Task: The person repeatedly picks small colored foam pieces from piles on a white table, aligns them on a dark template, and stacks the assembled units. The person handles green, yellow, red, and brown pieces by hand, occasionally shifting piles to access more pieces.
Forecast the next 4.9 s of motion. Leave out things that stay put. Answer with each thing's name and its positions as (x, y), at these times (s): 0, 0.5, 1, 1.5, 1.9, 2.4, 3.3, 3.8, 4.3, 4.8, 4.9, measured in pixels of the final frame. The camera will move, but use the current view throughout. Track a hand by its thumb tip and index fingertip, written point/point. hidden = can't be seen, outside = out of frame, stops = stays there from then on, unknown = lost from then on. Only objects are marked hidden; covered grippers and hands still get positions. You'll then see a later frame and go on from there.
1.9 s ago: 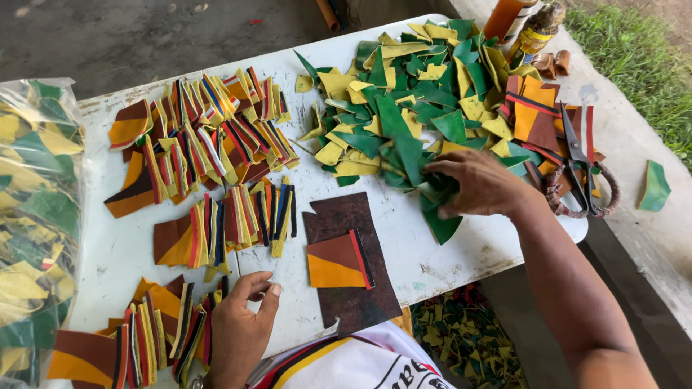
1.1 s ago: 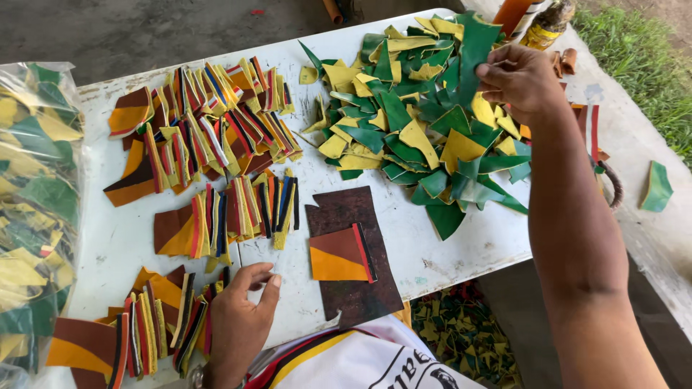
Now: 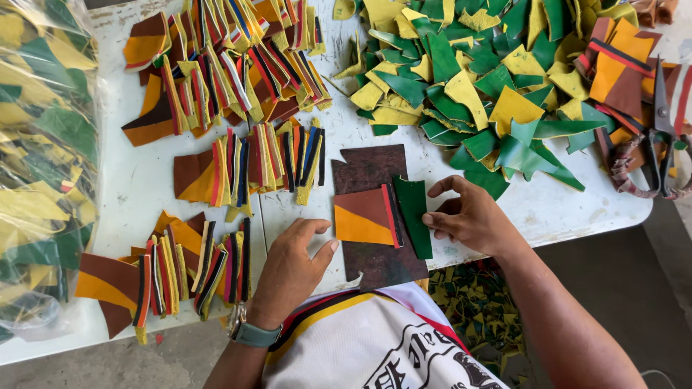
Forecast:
left hand: (335, 243)/(326, 225) (341, 247)/(334, 226) (315, 224)/(310, 203) (322, 228)/(322, 203) (323, 231)/(319, 203) (326, 231)/(323, 204) (318, 230)/(317, 207) (340, 230)/(337, 208) (325, 222)/(323, 201) (378, 233)/(400, 221) (378, 235)/(402, 227)
right hand: (425, 217)/(430, 199) (417, 222)/(423, 208) (453, 176)/(447, 165) (446, 174)/(442, 155) (448, 197)/(444, 176) (413, 212)/(411, 171) (437, 242)/(438, 190) (417, 274)/(410, 216) (425, 266)/(420, 209) (435, 266)/(431, 221) (426, 269)/(423, 228)

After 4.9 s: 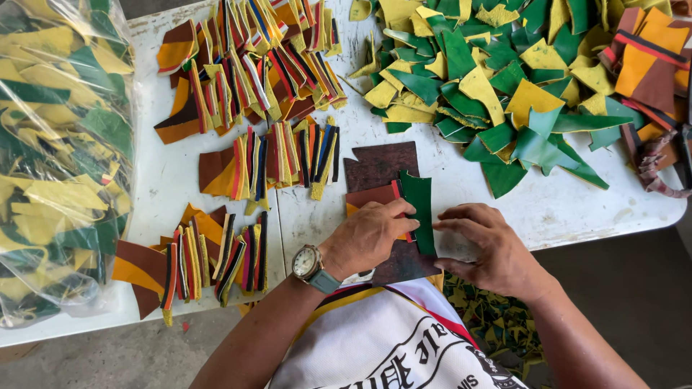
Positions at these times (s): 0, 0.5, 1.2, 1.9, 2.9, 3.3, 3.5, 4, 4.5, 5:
long tapered green piece: (418, 210) (417, 197) (418, 210) (419, 210) (417, 198) (420, 208) (420, 208) (476, 215) (476, 203) (480, 209)
left hand: (392, 232)/(416, 224) (390, 229)/(413, 227) (393, 230)/(415, 226) (395, 228)/(414, 225) (396, 226)/(409, 228) (395, 223)/(413, 215) (361, 221)/(374, 201) (365, 244)/(343, 177) (366, 241)/(347, 183) (359, 228)/(334, 183)
right hand: (440, 267)/(437, 225) (432, 231)/(431, 223) (452, 278)/(429, 238) (460, 295)/(436, 246) (429, 222)/(433, 216) (427, 199)/(434, 168) (425, 201)/(435, 179) (498, 196)/(506, 178) (469, 233)/(472, 209) (524, 138)/(527, 127)

